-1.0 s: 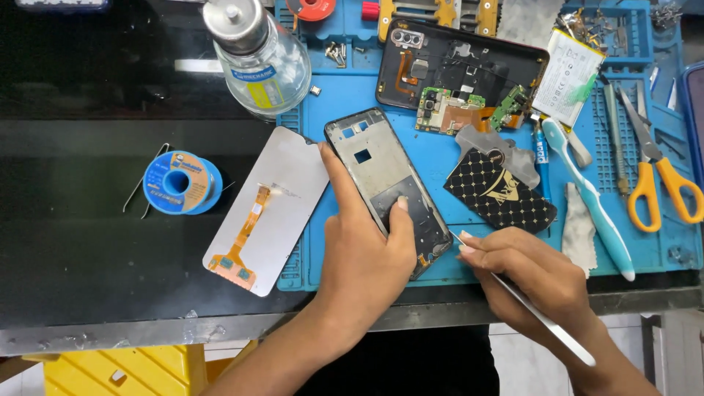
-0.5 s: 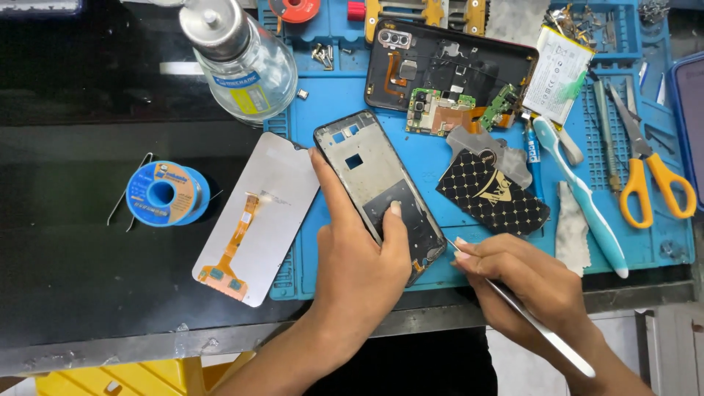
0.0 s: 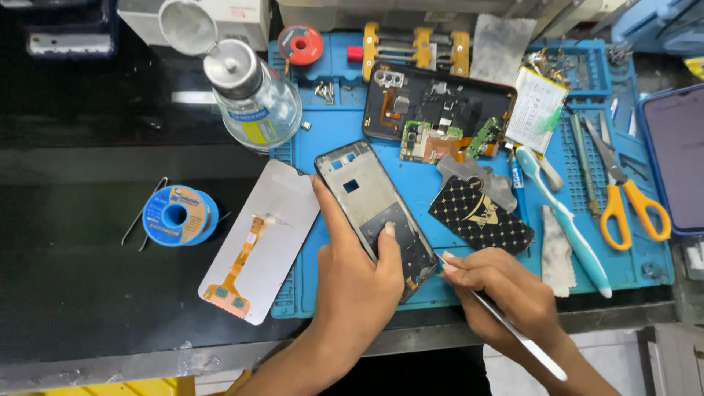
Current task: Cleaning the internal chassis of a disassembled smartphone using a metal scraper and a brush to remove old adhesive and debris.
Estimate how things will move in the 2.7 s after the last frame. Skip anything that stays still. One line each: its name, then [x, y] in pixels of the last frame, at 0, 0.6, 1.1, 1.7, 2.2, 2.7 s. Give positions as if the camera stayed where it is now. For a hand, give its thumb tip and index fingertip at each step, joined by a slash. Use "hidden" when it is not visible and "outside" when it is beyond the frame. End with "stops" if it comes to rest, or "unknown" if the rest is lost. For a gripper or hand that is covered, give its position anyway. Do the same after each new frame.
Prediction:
metal scraper: [502, 319] [512, 317] [500, 295] [492, 289] [495, 290] [486, 274]
right hand: [444, 280]/[453, 281] [448, 280]/[457, 276] [437, 258]/[448, 257] [430, 252]/[440, 254] [432, 255]/[444, 255] [424, 244]/[437, 242]

